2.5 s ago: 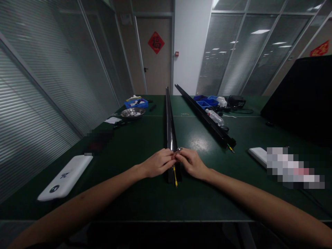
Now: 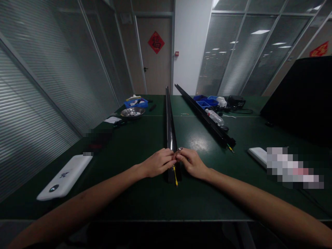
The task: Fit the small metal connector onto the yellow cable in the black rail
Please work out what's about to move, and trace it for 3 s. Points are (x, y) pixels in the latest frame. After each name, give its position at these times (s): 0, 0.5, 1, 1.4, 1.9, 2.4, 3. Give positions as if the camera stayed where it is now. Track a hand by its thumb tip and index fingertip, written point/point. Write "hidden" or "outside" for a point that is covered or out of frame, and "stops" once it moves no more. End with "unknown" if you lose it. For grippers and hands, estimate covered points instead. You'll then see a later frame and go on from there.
left hand: (175, 162)/(177, 165) (173, 154)/(176, 155) (170, 154)/(178, 150) (170, 156)/(180, 150) (167, 154)/(172, 155) (167, 151)/(172, 148) (167, 152)/(172, 149)

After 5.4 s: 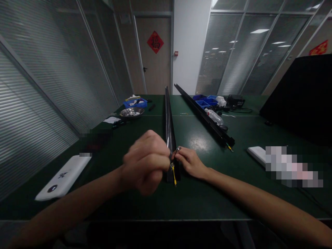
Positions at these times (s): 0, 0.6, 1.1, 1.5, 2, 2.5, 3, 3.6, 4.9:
left hand: (170, 152)/(172, 146) (171, 161)/(173, 161) stops

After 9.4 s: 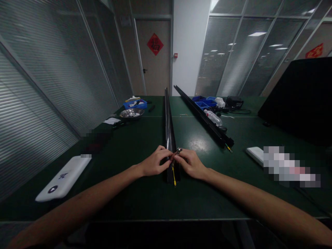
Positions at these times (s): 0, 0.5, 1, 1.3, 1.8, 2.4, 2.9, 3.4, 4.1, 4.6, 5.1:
left hand: (172, 162)/(176, 161) (172, 162)/(175, 161) (173, 162)/(174, 162) (173, 162)/(175, 162) (173, 162)/(175, 162) (173, 163)/(174, 162) (173, 162)/(175, 162) (173, 162)/(175, 163) (173, 160)/(177, 157) (170, 161)/(178, 155) (170, 161)/(179, 161)
right hand: (175, 157)/(174, 162) (175, 157)/(174, 161) (174, 157)/(174, 164) (174, 157)/(173, 161) (177, 155)/(174, 158) (178, 155)/(177, 162) (177, 155)/(172, 159) (180, 153)/(176, 151) (183, 150)/(178, 147) stops

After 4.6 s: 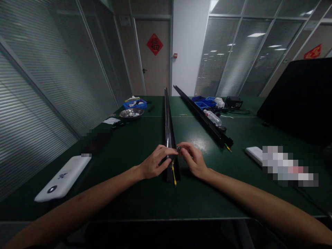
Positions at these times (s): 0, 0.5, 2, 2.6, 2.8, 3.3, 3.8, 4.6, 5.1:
left hand: (170, 161)/(178, 154) (170, 161)/(179, 161) stops
right hand: (182, 151)/(177, 147) (182, 152)/(177, 147) (182, 151)/(174, 146) (181, 151)/(176, 154) (180, 152)/(176, 154) (178, 153)/(174, 156) (178, 153)/(175, 157) (177, 154)/(170, 155) (178, 152)/(171, 155)

